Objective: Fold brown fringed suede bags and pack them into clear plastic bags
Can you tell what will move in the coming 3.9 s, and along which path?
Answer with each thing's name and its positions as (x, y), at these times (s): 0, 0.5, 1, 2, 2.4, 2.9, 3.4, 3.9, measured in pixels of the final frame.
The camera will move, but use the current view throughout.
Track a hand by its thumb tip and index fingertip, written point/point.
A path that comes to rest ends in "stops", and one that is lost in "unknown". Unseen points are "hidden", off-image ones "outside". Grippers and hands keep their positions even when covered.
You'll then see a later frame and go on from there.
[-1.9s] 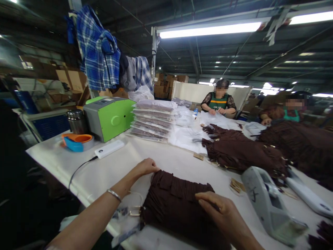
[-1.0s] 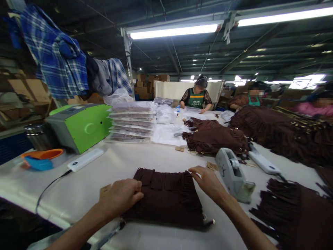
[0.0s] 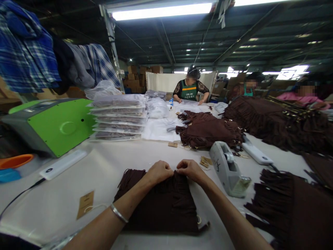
left hand: (170, 174)/(169, 177) (170, 174)/(168, 178) (165, 175)/(172, 171) (170, 170)/(175, 170) (168, 171)/(173, 170) (170, 174)/(176, 174) (167, 181)/(178, 180) (164, 190)/(174, 195)
right hand: (178, 171)/(177, 169) (180, 176)/(173, 176) (179, 169)/(171, 168) (185, 172)/(180, 170) (177, 174)/(176, 176) (181, 173)/(176, 174) (186, 173)/(180, 173) (184, 174)/(177, 176)

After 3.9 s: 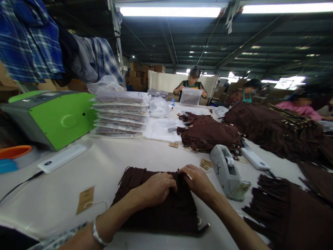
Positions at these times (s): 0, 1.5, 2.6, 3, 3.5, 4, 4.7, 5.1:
brown fringed suede bag: (159, 201) (152, 205) (152, 198) (152, 200) (149, 202) (149, 202) (153, 197) (153, 197)
left hand: (166, 190)/(176, 195) (125, 166)/(127, 160) (123, 173)/(124, 176) (128, 185)/(128, 186) (123, 198)/(128, 192) (123, 188)/(129, 183) (122, 213)/(119, 181) (123, 212)/(130, 201)
right hand: (186, 175)/(179, 176) (174, 239)/(175, 203) (176, 194)/(178, 175) (145, 167)/(146, 159) (139, 177)/(135, 172) (140, 176)/(136, 170) (131, 193)/(132, 197) (136, 184)/(136, 189)

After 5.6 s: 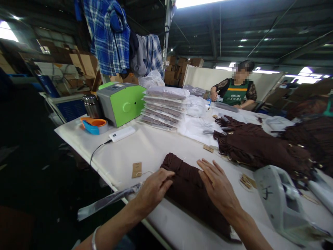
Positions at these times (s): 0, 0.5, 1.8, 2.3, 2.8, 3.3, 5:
brown fringed suede bag: (194, 192) (190, 189) (191, 190) (198, 185) (198, 183) (196, 182) (201, 181)
left hand: (169, 177)/(173, 173) (183, 206)/(177, 170) (138, 163)/(133, 161) (150, 155)/(148, 154) (184, 165)/(181, 165) (180, 163)/(177, 159) (195, 219)/(195, 218)
right hand: (202, 173)/(196, 162) (206, 195)/(210, 177) (144, 239)/(144, 231) (188, 222)/(177, 217) (217, 220)/(212, 204) (224, 219)/(219, 202) unknown

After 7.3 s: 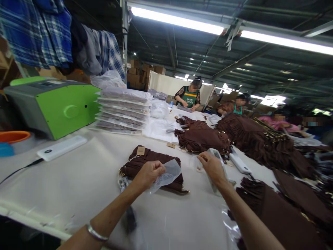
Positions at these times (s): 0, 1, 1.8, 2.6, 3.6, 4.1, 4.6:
brown fringed suede bag: (152, 169) (152, 169) (153, 176) (156, 177) (150, 189) (152, 173) (138, 161)
small clear plastic sheet: (166, 174) (156, 165) (156, 165) (156, 165) (153, 192) hidden hidden
small clear plastic sheet: (211, 161) (196, 155) stops
left hand: (166, 168)/(162, 174) (136, 145)/(135, 145) (117, 195)/(127, 193) (133, 193)/(132, 190) unknown
right hand: (199, 158)/(199, 160) (172, 162)/(179, 151) (144, 245)/(149, 220) (154, 203)/(152, 209) (168, 189)/(166, 171) unknown

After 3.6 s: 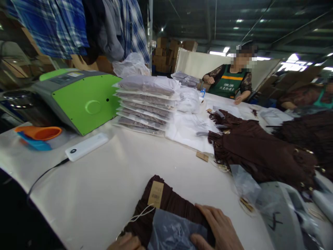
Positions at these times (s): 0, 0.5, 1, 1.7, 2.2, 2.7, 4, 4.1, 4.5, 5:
brown fringed suede bag: (172, 222) (176, 213) (159, 182) stops
small clear plastic sheet: (176, 232) hidden hidden hidden hidden hidden hidden hidden hidden (182, 224)
large clear printed plastic bag: hidden hidden hidden (191, 131) (189, 130) (189, 148) (184, 145) (184, 146) (182, 148) (201, 157)

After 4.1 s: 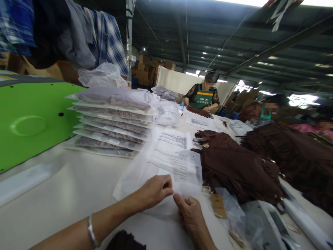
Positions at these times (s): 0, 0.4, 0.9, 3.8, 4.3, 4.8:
brown fringed suede bag: (125, 242) (125, 242) (125, 242) hidden hidden outside
large clear printed plastic bag: (164, 170) (161, 174) (183, 186) hidden hidden outside
left hand: (170, 190)/(168, 191) (162, 171)/(162, 173) (149, 179)/(152, 181) unknown

